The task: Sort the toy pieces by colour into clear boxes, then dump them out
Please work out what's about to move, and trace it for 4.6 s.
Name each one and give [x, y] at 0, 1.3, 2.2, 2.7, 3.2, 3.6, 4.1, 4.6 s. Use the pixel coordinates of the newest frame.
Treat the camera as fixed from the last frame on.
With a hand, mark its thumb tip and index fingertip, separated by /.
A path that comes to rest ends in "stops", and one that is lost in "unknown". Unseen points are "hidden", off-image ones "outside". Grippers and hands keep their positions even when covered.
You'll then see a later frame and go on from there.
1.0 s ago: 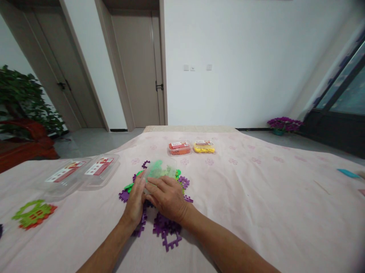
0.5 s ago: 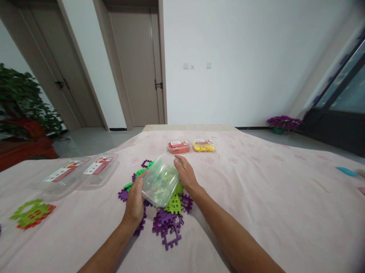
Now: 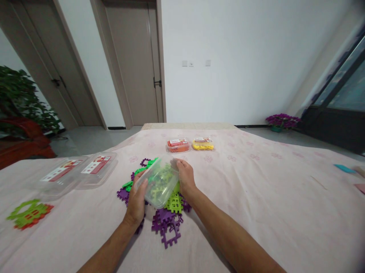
large clear plastic box: [158, 183] hidden [48, 219] stops
small clear box with red label: [177, 145] [177, 145] [177, 145] [177, 145] [177, 145] [173, 145] [156, 151] [138, 165]
pile of colourful toy pieces: [159, 201] [159, 201] [149, 199] [154, 195] [152, 193] [154, 194] [147, 204] [147, 204]
right hand: [177, 161]/[173, 162] [174, 172]/[171, 169] [161, 182]/[158, 176] [173, 161]/[170, 158] [189, 147]/[188, 142] [175, 148]/[173, 145] [159, 153]/[160, 153] [138, 180]/[139, 169]

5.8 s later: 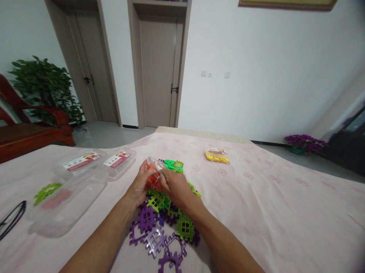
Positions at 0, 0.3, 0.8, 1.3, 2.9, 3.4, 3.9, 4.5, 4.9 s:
small clear box with red label: [155, 173] [153, 173] [157, 171] [159, 174] [154, 159] [155, 162] [155, 166] [152, 169] [153, 171]
right hand: [161, 177]/[160, 180] [158, 180]/[158, 180] [161, 179]/[161, 179] [181, 162]/[182, 162] [160, 180]/[158, 179] [150, 193]/[149, 184] [171, 165]/[165, 163] [168, 170]/[164, 163] [169, 170]/[164, 165]

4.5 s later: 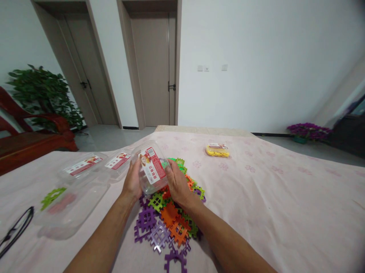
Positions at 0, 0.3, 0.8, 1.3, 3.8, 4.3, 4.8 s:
small clear box with red label: [151, 168] [153, 170] [160, 173] [165, 179] hidden hidden hidden
small clear box with white and brown label: [217, 150] [217, 150] [217, 150] [217, 150] [217, 150] [209, 157] [174, 172]
pile of colourful toy pieces: [170, 212] [170, 212] [170, 212] [170, 212] [172, 198] [165, 196] [166, 204]
left hand: [142, 157]/[144, 155] [145, 159]/[146, 157] [152, 162]/[150, 150] [159, 167]/[158, 155] [188, 218]/[200, 199] [173, 186]/[170, 175] [177, 183]/[156, 159]
right hand: [167, 168]/[163, 162] [168, 168]/[164, 164] [173, 159]/[170, 149] [182, 156]/[173, 158] [228, 149]/[231, 150] [220, 152]/[224, 152] [189, 167]/[190, 164]

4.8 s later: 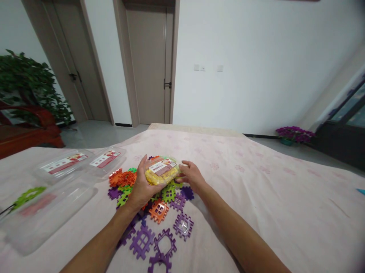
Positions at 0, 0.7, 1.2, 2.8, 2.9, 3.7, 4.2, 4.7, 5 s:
small clear box with white and brown label: [163, 171] [167, 175] [167, 180] [151, 168] [151, 167] [156, 165] [150, 160] [159, 164] [160, 170]
left hand: [165, 182]/[145, 157] [168, 191]/[145, 158] [156, 172]/[168, 170] [157, 173]/[140, 159] [156, 172]/[138, 159] [154, 173]/[148, 155] [149, 167]/[139, 149] [153, 172]/[153, 156] [154, 167]/[153, 157]
right hand: [179, 166]/[180, 162] [181, 164]/[181, 164] [179, 162]/[178, 160] [169, 180]/[165, 177] [170, 180]/[164, 176] [184, 169]/[180, 162] [187, 165]/[184, 158] [161, 188]/[158, 180] [160, 188]/[156, 187]

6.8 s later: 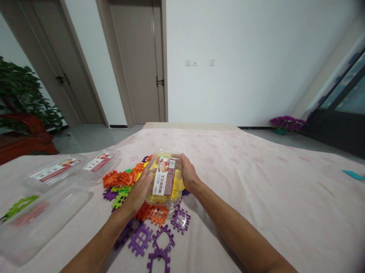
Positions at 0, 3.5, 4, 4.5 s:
small clear box with white and brown label: [165, 178] [161, 174] [162, 153] [154, 171]
left hand: [153, 173]/[152, 161] [162, 176]/[153, 162] [147, 162]/[133, 154] [148, 170]/[141, 163]
right hand: [182, 152]/[170, 157] [170, 166]/[164, 161] [205, 140]/[206, 139] [174, 165]/[174, 162]

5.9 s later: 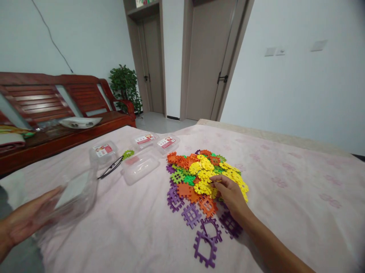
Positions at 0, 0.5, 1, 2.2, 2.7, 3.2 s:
small clear box with white and brown label: hidden [77, 192] [85, 187] hidden hidden hidden
pile of colourful toy pieces: [202, 186] [202, 186] [202, 186] [210, 188] [210, 191] [204, 180]
right hand: [215, 184]/[210, 181] [219, 182]/[215, 178] [228, 178]/[222, 178] [227, 170]/[226, 161] [247, 167]/[236, 164] [224, 179]/[221, 172]

